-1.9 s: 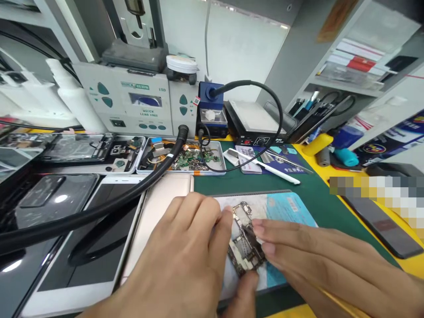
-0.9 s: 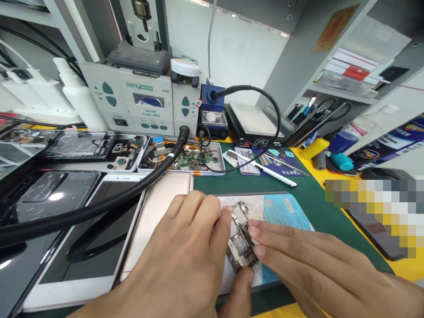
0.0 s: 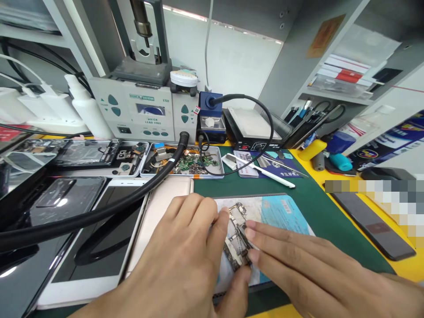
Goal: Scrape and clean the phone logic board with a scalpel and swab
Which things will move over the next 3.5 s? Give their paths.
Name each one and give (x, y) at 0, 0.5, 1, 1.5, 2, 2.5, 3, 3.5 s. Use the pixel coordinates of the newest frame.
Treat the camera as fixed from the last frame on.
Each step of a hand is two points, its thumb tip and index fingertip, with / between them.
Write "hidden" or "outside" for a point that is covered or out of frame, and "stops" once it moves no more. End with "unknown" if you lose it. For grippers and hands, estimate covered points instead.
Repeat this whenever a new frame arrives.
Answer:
gold-handled scalpel: hidden hidden (321, 286) (340, 277) (375, 273) (378, 280) (360, 240) (362, 239)
left hand: (236, 255)/(232, 226) (232, 254)/(230, 216) (234, 254)/(231, 217) (235, 263)/(234, 212) (235, 236)/(245, 228) (231, 234)/(242, 233) (221, 236)/(225, 223) (240, 279)/(236, 243)
right hand: (273, 277)/(249, 261) (281, 282)/(248, 262) (291, 265)/(259, 251) (287, 244)/(265, 242) (280, 246)/(265, 249) (281, 254)/(267, 260) (276, 228)/(272, 230) (280, 230)/(276, 231)

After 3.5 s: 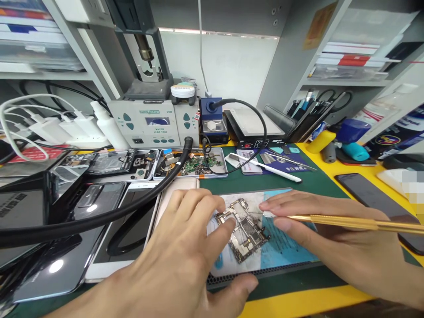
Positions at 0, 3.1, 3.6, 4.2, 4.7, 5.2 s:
phone logic board: (243, 230) (243, 230) (243, 230) (231, 189) (255, 232) (253, 232)
gold-handled scalpel: (348, 223) (322, 172) (329, 188) (347, 171) (360, 178) (336, 272)
right hand: (275, 220)/(269, 220) (283, 179)/(274, 179) (286, 211)/(281, 207) (312, 177)/(294, 180) (301, 184)/(291, 178) (296, 242)/(280, 248)

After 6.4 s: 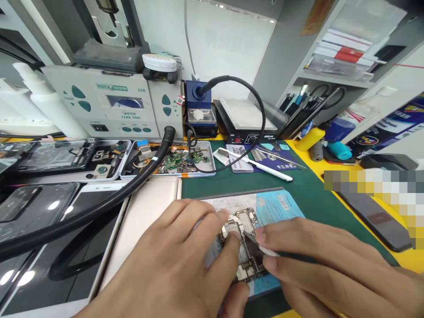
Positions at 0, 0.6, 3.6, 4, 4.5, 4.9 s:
gold-handled scalpel: (318, 267) (308, 280) (321, 284) hidden hidden hidden
left hand: (239, 259)/(237, 240) (241, 261)/(239, 242) (243, 265)/(238, 248) (241, 260)/(237, 244) (246, 266)/(238, 246) (243, 261)/(238, 244)
right hand: (283, 263)/(268, 272) (302, 297)/(263, 273) (297, 258)/(271, 258) unknown

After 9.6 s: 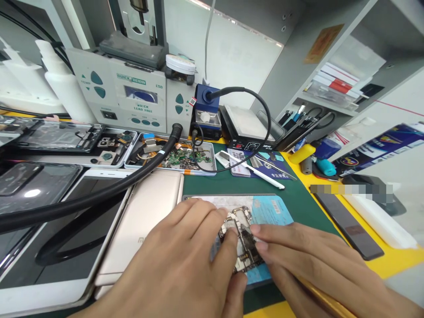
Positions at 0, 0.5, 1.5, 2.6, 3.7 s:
phone logic board: (240, 239) (241, 240) (243, 240) (231, 209) (225, 209)
gold-handled scalpel: (315, 292) (314, 290) (328, 288) (362, 255) (367, 261)
left hand: (242, 261)/(237, 241) (241, 260)/(237, 240) (238, 259)/(241, 236) (224, 227)/(228, 207) (239, 271)/(248, 226)
right hand: (284, 260)/(262, 254) (282, 262)/(260, 251) (284, 250)/(264, 249) (292, 226)/(282, 229) (294, 228)/(282, 226)

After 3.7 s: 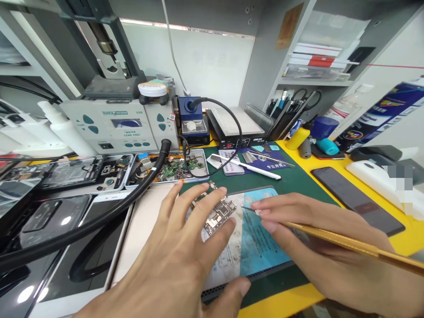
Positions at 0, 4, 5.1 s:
phone logic board: (215, 210) (219, 217) (236, 236)
gold-handled scalpel: (338, 240) (278, 162) (275, 182)
right hand: (275, 219)/(260, 219) (239, 175)/(253, 186) (241, 211)/(252, 210)

